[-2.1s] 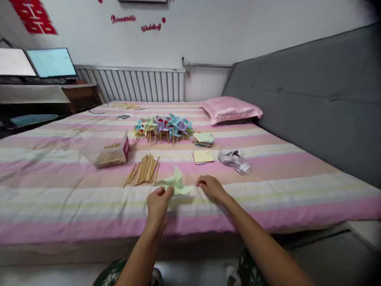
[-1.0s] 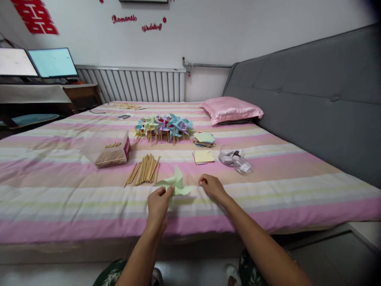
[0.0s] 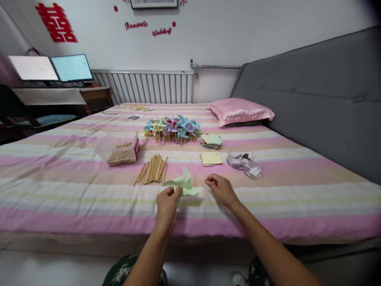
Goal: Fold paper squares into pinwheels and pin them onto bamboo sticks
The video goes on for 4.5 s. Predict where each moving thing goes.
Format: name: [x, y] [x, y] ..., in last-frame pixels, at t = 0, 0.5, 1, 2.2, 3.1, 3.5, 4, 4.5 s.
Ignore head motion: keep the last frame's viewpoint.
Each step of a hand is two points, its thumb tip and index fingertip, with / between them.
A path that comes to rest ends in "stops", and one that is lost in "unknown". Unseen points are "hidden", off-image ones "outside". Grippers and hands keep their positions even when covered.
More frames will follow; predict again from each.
light green paper pinwheel: [183, 185] [190, 186] [194, 186] [194, 185] [194, 188] [192, 186] stops
left hand: [183, 186]/[180, 194] [191, 188]/[185, 199] [194, 189]/[191, 198] [194, 189]/[191, 198] [192, 190]/[190, 200] [190, 187]/[188, 198] [190, 187]/[190, 192] [191, 188]/[191, 194]
right hand: [208, 182]/[205, 183] [194, 189]/[192, 189] [196, 190]/[195, 190] [196, 189]/[202, 188] [194, 189]/[190, 186] [192, 187]/[189, 185] stops

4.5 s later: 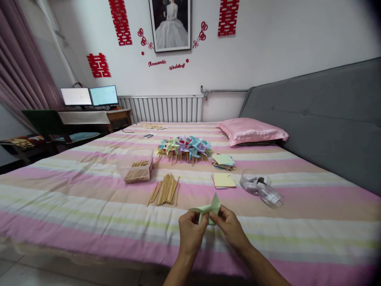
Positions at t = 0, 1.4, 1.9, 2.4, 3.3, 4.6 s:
light green paper pinwheel: [209, 210] [210, 215] [210, 213] [217, 214] stops
left hand: [208, 213]/[209, 220] [206, 218]/[207, 220] [206, 218]/[207, 222] [215, 218]/[213, 219] [202, 208]/[201, 212] [175, 205]/[180, 201]
right hand: [210, 213]/[205, 208] [207, 217]/[205, 216] [207, 218]/[206, 218] [213, 213]/[211, 216] [216, 212]/[214, 213] [217, 212]/[217, 214]

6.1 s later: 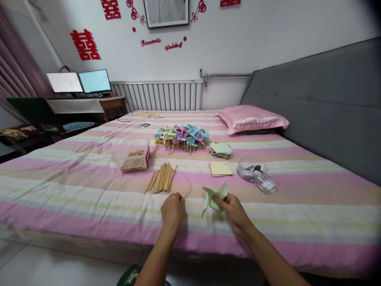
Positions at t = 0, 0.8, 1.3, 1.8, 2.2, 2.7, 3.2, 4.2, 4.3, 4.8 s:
light green paper pinwheel: [214, 199] [220, 205] stops
bamboo stick: [185, 195] [211, 199] [214, 200] stops
left hand: [182, 198]/[182, 201] [209, 202]/[210, 209] [213, 204]/[213, 211] [214, 205]/[214, 209] [214, 206]/[214, 209] [213, 209]/[213, 209] [213, 207]/[215, 210] [210, 211]/[215, 208] [209, 211]/[215, 207] [210, 207]/[214, 207]
right hand: [214, 197]/[212, 197] [227, 198]/[223, 197] stops

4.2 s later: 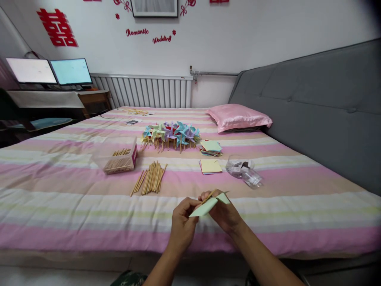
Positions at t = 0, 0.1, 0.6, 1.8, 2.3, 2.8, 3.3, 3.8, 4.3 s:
light green paper pinwheel: [208, 205] [208, 205] [208, 204] [208, 206] [208, 204] [208, 203] [209, 202] [209, 198] [209, 185]
left hand: [200, 212]/[205, 208] [199, 211]/[205, 207] [200, 207]/[204, 207] [201, 210]/[206, 208] [200, 211]/[206, 209] [202, 211]/[207, 209] [204, 209]/[208, 210] [206, 207]/[208, 209] [210, 210]/[210, 210]
right hand: [216, 200]/[214, 200] [216, 200]/[214, 200] [215, 198]/[214, 199] [215, 200]/[213, 199] [215, 199]/[213, 198] [215, 199]/[212, 193] [215, 197]/[211, 191] [212, 193]/[211, 189] [212, 185]/[212, 182]

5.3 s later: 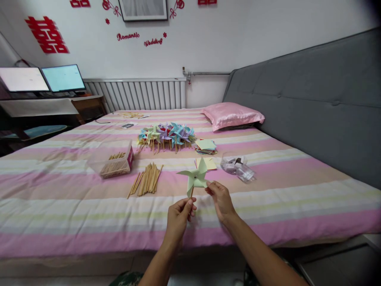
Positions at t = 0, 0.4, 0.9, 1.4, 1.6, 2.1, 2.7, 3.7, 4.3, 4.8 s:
light green paper pinwheel: [196, 176] [184, 174] [197, 180] [203, 181] [195, 175] [171, 175] [166, 175] [161, 178] [159, 175] [157, 177]
bamboo stick: [191, 196] [185, 191] [191, 189] [196, 190] [193, 194] [176, 191] [171, 191] [167, 192] hidden hidden
left hand: [194, 199]/[196, 200] [189, 197]/[190, 197] [190, 202]/[190, 202] [196, 202]/[197, 205] [197, 201]/[196, 204] [182, 194]/[181, 194] [177, 193]/[177, 195] [173, 200]/[174, 201] [172, 194]/[172, 192] [173, 196]/[174, 196]
right hand: [207, 182]/[208, 189] [205, 184]/[205, 186] [200, 188]/[201, 186] [201, 186]/[203, 193] [198, 189]/[199, 187] [221, 178]/[229, 170] [214, 179]/[216, 175] [161, 218]/[154, 219] [151, 208]/[145, 200] [134, 176]/[136, 178]

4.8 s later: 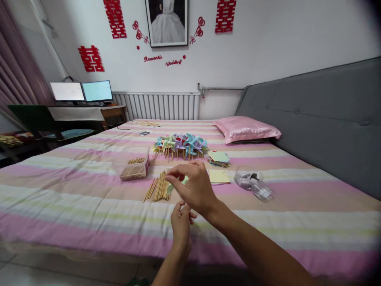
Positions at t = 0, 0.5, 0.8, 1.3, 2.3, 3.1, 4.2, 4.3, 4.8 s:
light green paper pinwheel: [176, 183] [180, 181] [186, 181] [194, 182] [205, 184] [212, 185] [205, 183] [197, 181] [204, 182]
bamboo stick: hidden [185, 197] [191, 197] [196, 198] [204, 201] [210, 202] [204, 200] [198, 198] [204, 198]
left hand: [191, 203]/[191, 203] [191, 199]/[190, 201] [195, 200]/[195, 202] [200, 203]/[200, 206] [206, 205]/[206, 209] [211, 209]/[211, 212] [207, 206]/[206, 210] [203, 204]/[202, 207] [209, 207]/[208, 211]
right hand: [166, 177]/[167, 180] [215, 191]/[214, 194] [203, 195]/[202, 192] [203, 192]/[204, 199] [211, 186]/[209, 182] [213, 186]/[212, 186] [215, 186]/[214, 179] [215, 188]/[214, 181] [204, 200]/[201, 204]

